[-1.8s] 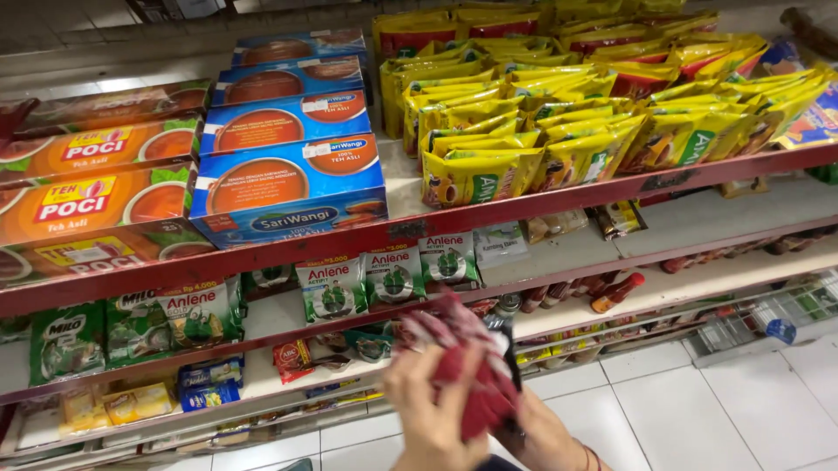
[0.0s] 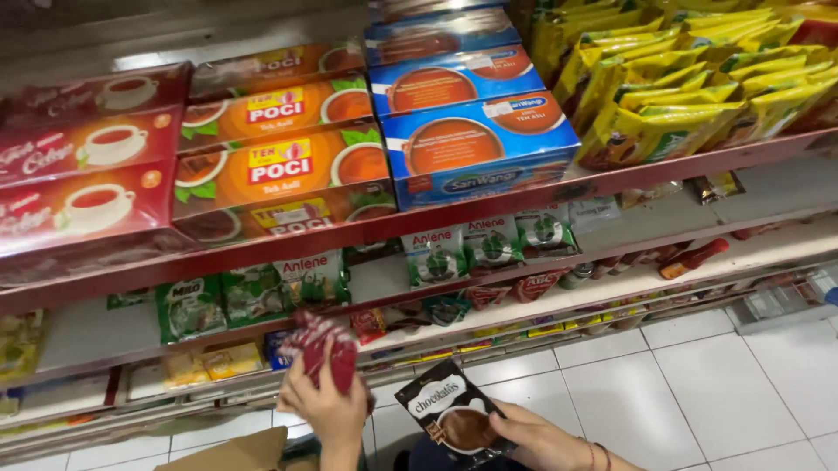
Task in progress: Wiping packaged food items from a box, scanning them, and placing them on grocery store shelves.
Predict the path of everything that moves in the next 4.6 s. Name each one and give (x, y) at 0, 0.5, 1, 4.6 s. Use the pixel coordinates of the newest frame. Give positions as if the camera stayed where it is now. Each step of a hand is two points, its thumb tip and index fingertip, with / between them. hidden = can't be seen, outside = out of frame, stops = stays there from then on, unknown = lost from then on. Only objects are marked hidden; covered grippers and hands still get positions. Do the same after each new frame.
black Chocolatos sachet: (453, 415) (665, 247) (541, 337) (504, 418)
right hand: (492, 413)/(462, 402) (715, 332)/(663, 270) (536, 404)/(544, 334) (506, 369)/(473, 390)

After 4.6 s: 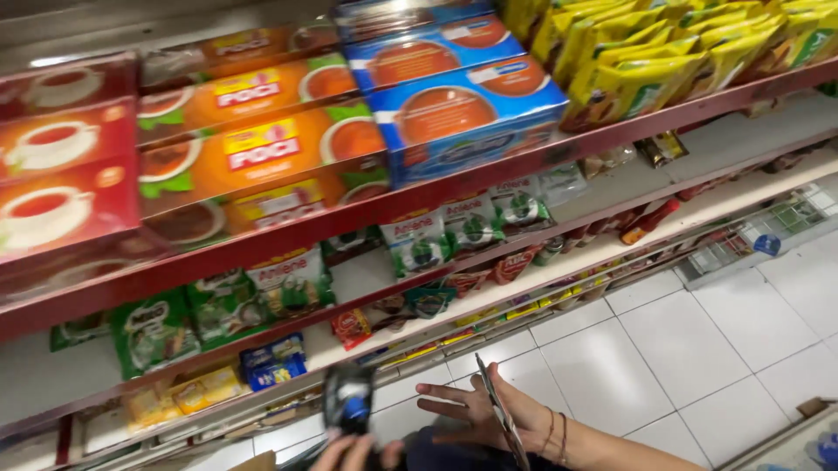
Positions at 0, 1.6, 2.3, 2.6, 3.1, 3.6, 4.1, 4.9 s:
black Chocolatos sachet: (501, 412) (736, 280) (609, 336) (652, 318) (703, 199) (712, 169) (705, 178) (648, 234)
black handheld barcode scanner: (350, 399) (698, 247) (624, 251) (591, 270) (595, 273) (689, 310) (653, 321) hidden
left hand: (423, 440)/(402, 430) outside (621, 269)/(592, 234) (607, 302)/(586, 279) (625, 303)/(610, 289) (689, 357)/(671, 309) (668, 367)/(642, 323) unknown
right hand: (496, 362)/(467, 389) (704, 251)/(669, 244) (615, 308)/(603, 316) (646, 295)/(635, 301) (747, 175)/(699, 172) (743, 171)/(720, 149) (732, 179)/(709, 155) (653, 234)/(641, 222)

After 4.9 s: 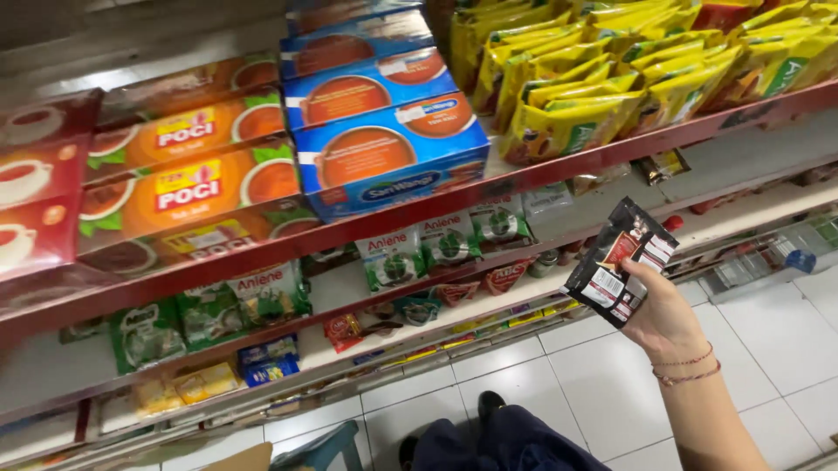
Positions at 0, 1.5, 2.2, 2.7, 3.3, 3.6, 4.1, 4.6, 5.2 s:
black Chocolatos sachet: (622, 262) (515, 306) (534, 317) (594, 348) (639, 312) (621, 289) (577, 196) (613, 187) (742, 154)
right hand: (626, 263)/(616, 248) (535, 293)/(513, 281) (533, 374)/(547, 297) (587, 381)/(589, 354) (602, 344)/(604, 330) (589, 321)/(581, 301) (578, 204)/(576, 187) (617, 191)/(625, 185) (732, 149)/(736, 134)

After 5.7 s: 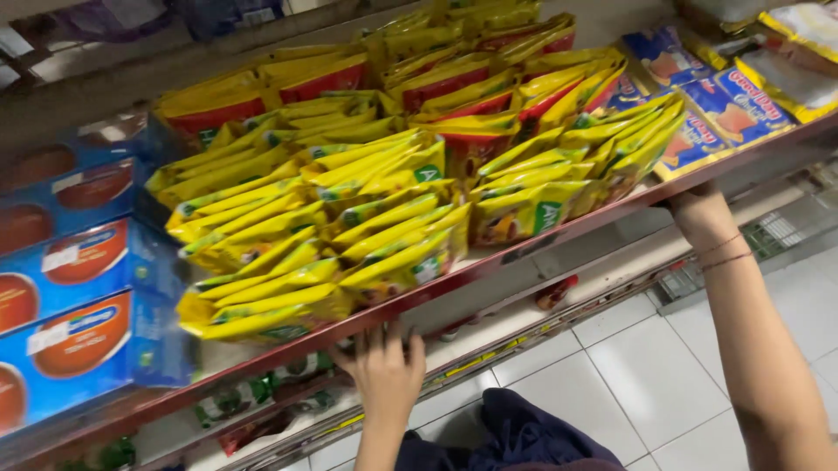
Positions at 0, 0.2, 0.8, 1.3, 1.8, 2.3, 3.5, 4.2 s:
black Chocolatos sachet: (665, 203) (658, 207) (628, 221) hidden hidden hidden (604, 198) (628, 241)
left hand: (414, 336)/(399, 316) (516, 302)/(506, 291) (775, 343)/(797, 296) (602, 218)/(572, 188) (599, 207)/(581, 183) (605, 206)/(587, 178) (604, 206)/(589, 176) (508, 421)/(502, 403)
right hand: (661, 173)/(662, 153) (662, 181)/(655, 157) (628, 201)/(618, 181) (593, 176)/(590, 153) (586, 185)/(582, 175) (590, 181)/(587, 163) (587, 186)/(588, 163) (539, 365)/(536, 364)

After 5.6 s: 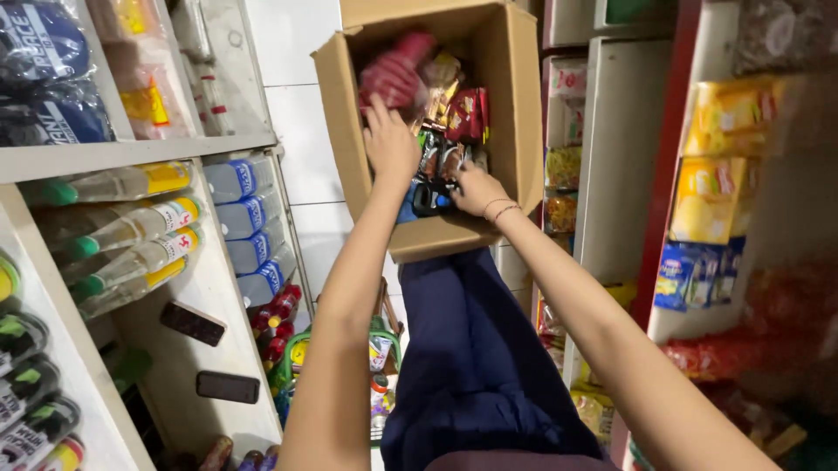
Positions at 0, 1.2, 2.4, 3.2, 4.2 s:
red striped cloth: (395, 76) (370, 116) stops
black Chocolatos sachet: (449, 167) (482, 173) (796, 449) outside outside
left hand: (411, 138)/(394, 116) (474, 169)/(474, 156) outside outside outside
right hand: (454, 192)/(449, 171) (487, 161)/(480, 161) (750, 423)/(768, 422) outside outside

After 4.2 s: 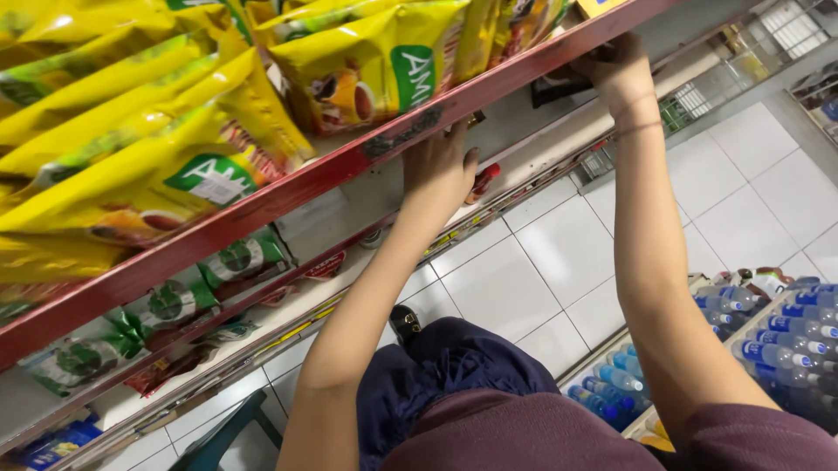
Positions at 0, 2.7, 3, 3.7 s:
right hand: (572, 60)/(584, 31) outside outside outside

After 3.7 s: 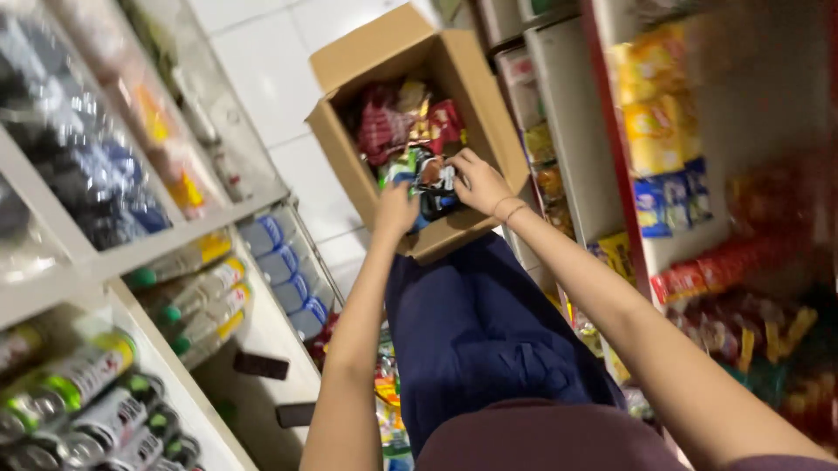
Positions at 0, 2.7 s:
black Chocolatos sachet: (437, 183) (542, 268)
right hand: (456, 181)/(448, 167) (554, 270)/(538, 267)

